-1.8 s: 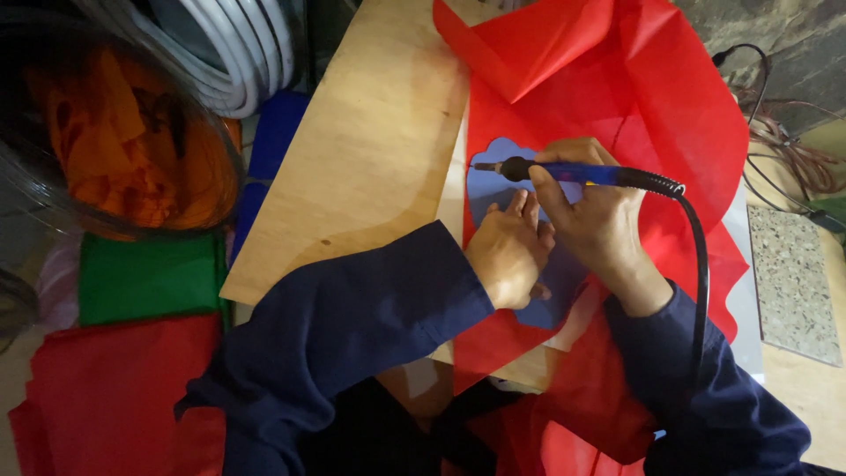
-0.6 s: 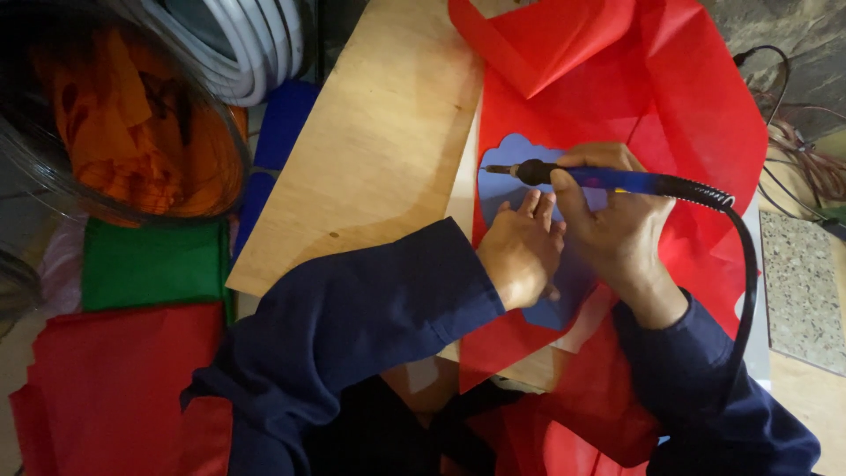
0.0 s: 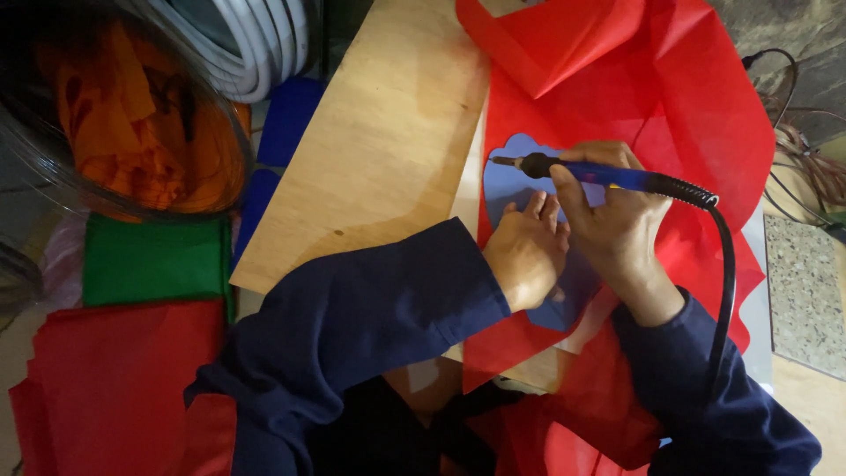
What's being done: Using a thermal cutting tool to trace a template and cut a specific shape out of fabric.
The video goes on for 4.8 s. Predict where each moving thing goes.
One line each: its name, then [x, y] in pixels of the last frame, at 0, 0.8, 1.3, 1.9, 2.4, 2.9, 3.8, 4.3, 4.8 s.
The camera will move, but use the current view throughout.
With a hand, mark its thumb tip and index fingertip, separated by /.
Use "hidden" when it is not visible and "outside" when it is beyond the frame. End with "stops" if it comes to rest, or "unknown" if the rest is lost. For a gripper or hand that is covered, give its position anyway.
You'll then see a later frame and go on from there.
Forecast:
blue and black soldering iron: [598, 173] [594, 180] [594, 183] [597, 187] [600, 191] [605, 193] [600, 185] [677, 178] outside
left hand: [560, 297]/[564, 223] [562, 296]/[561, 226] [562, 295]/[561, 231] [562, 296]/[559, 233] [561, 295]/[561, 235] [561, 296]/[560, 233] [560, 295]/[560, 233] [564, 295]/[568, 223] [526, 245]/[545, 205]
right hand: [556, 159]/[569, 156] [551, 167]/[562, 163] [549, 169]/[561, 167] [546, 175]/[560, 170] [546, 180]/[562, 172] [551, 185]/[566, 180] [550, 174]/[565, 171] [636, 160]/[645, 155] outside

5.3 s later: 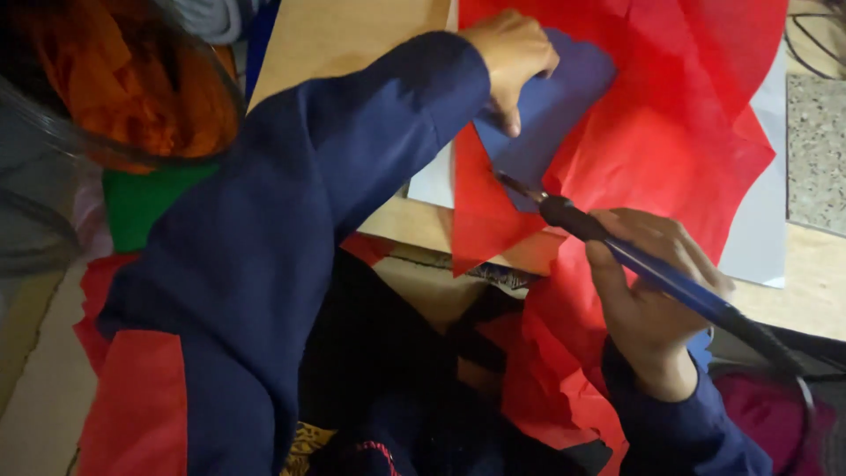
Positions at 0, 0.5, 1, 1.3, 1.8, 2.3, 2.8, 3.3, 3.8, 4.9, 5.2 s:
blue and black soldering iron: [632, 257] [553, 187] [540, 174] [536, 177] [527, 178] [516, 182] [531, 186] [536, 195] [546, 212] [562, 234] [567, 236]
left hand: [512, 138]/[544, 73] [514, 134]/[526, 75] [516, 129]/[521, 78] [519, 128]/[520, 76] [522, 127]/[530, 73] [522, 127]/[533, 71] [520, 124]/[531, 72] [520, 124]/[532, 70] [518, 120]/[530, 78] [518, 132]/[525, 82] [520, 137]/[525, 82]
right hand: [592, 233]/[610, 221] [522, 160]/[535, 149] [512, 147]/[524, 137] [505, 148]/[516, 139] [495, 148]/[509, 144] [486, 151]/[498, 147] [504, 157]/[513, 157] [508, 165]/[521, 167] [527, 184]/[534, 187] [541, 202]/[548, 206] [546, 209]/[555, 212]

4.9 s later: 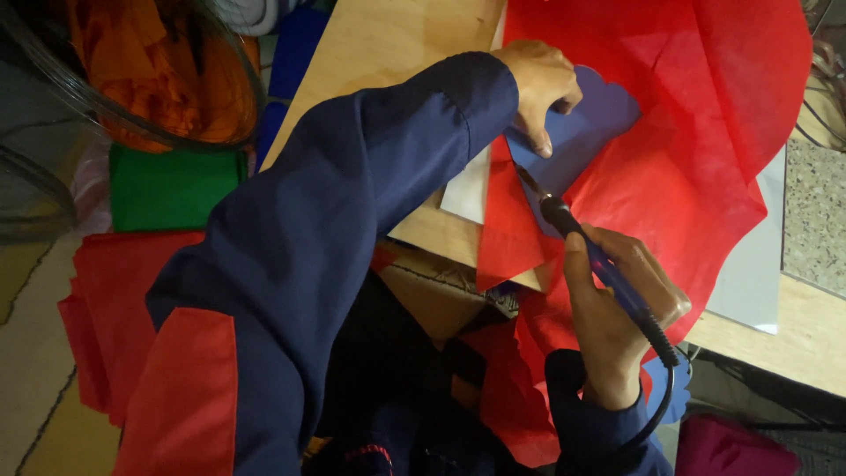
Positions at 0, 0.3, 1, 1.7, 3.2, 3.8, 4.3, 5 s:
blue and black soldering iron: [598, 262] [601, 265] [612, 282] [624, 286] [644, 307] [649, 317] stops
left hand: [545, 160]/[555, 114] [546, 165]/[555, 114] [541, 175]/[556, 115] [541, 169]/[561, 109] [538, 184]/[572, 111] [540, 195]/[574, 111] stops
right hand: [578, 230]/[586, 234] [582, 236]/[592, 241] [594, 255]/[600, 260] [603, 254]/[611, 259] [620, 276]/[625, 281] [624, 285]/[631, 290] [628, 293]/[633, 297] [632, 289]/[636, 289]

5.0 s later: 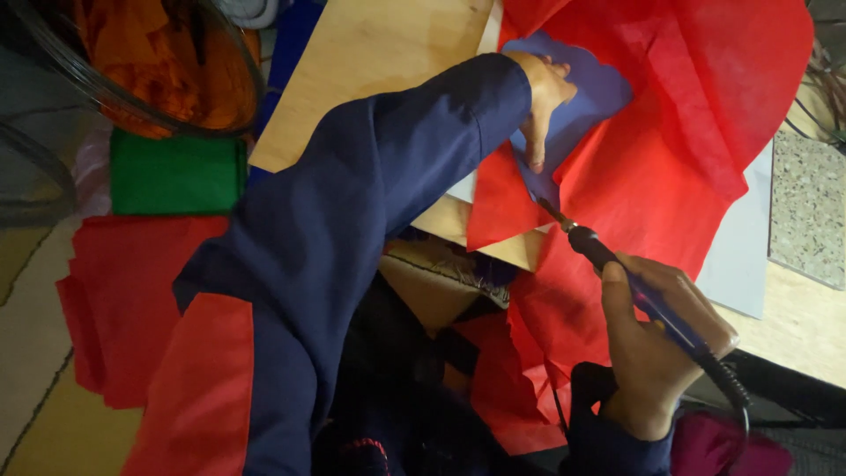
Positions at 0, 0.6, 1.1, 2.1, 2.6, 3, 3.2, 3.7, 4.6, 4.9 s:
blue and black soldering iron: [640, 291] [618, 266] [631, 282] outside [804, 230] stops
large red fabric sheet: [661, 135] [661, 135] [661, 135] [661, 135] [661, 135] [661, 135] [661, 135] [661, 135] [682, 158] [694, 155]
left hand: [532, 175]/[567, 97] [536, 174]/[566, 97] [535, 174]/[566, 97] [532, 173]/[567, 96] [537, 171]/[565, 97] [536, 171]/[565, 98] [541, 175]/[564, 102] [522, 155]/[533, 78] [494, 154]/[500, 154] [504, 155]/[517, 159]
right hand: [618, 263]/[622, 262] [598, 236]/[599, 237] [611, 253]/[613, 258] [820, 268]/outside [815, 255]/[796, 209] outside [672, 155]/[679, 102] [542, 125]/[548, 88] stops

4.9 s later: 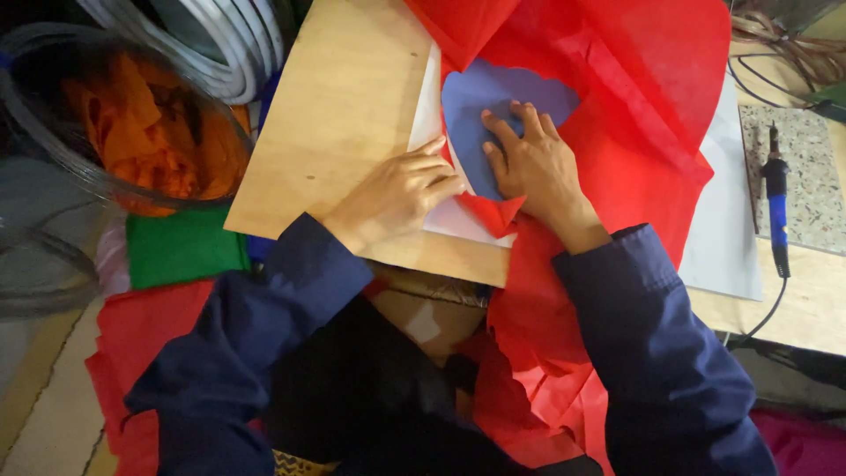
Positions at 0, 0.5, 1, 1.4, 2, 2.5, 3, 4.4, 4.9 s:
blue and black soldering iron: [777, 198] [777, 198] [777, 198] [777, 198] [777, 198] [777, 198] [777, 198] [791, 207] [735, 282]
large red fabric sheet: [619, 156] [621, 154] [615, 153] [611, 152] [619, 159] [646, 160] [635, 166] [625, 167] [625, 167]
left hand: [448, 184]/[462, 186] [419, 166]/[444, 153] [428, 114]/[437, 132] [406, 150]/[404, 155] [480, 198]/[485, 144] [496, 209]/[505, 164] [505, 213]/[514, 171] [510, 222]/[530, 159] [493, 250]/[525, 168]
right hand: [488, 148]/[488, 120] [481, 144]/[482, 114] [472, 140]/[467, 100] [474, 141]/[460, 101] [501, 172]/[501, 129] [602, 240]/[581, 203] [543, 223]/[537, 219] [804, 230]/[790, 203] [717, 274]/[718, 256]

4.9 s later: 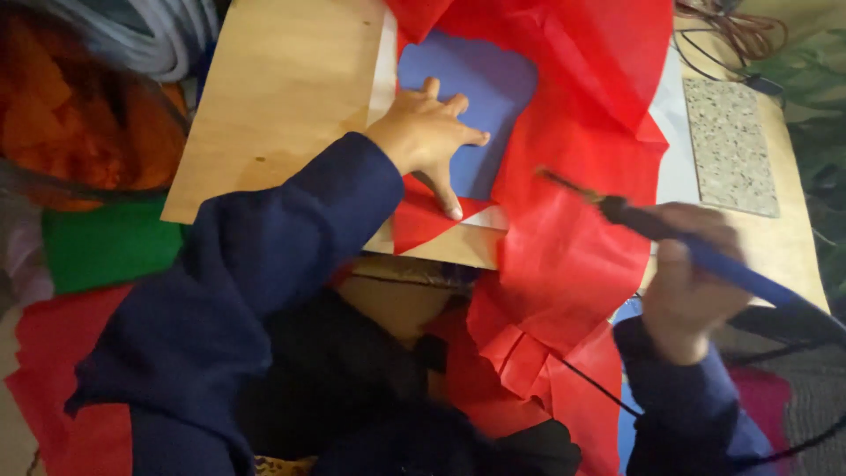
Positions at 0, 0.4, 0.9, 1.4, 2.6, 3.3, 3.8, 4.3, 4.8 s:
blue and black soldering iron: [687, 245] [598, 225] [595, 224] [596, 223] [620, 222] [610, 232] [580, 225] [601, 227] [614, 232]
right hand: [672, 238]/[672, 221] [569, 214]/[565, 209] [566, 215]/[564, 208] [566, 214]/[565, 206] [589, 207]/[585, 207] [575, 218]/[578, 212] [547, 217]/[554, 207] [569, 210]/[570, 208] [582, 214]/[584, 213]

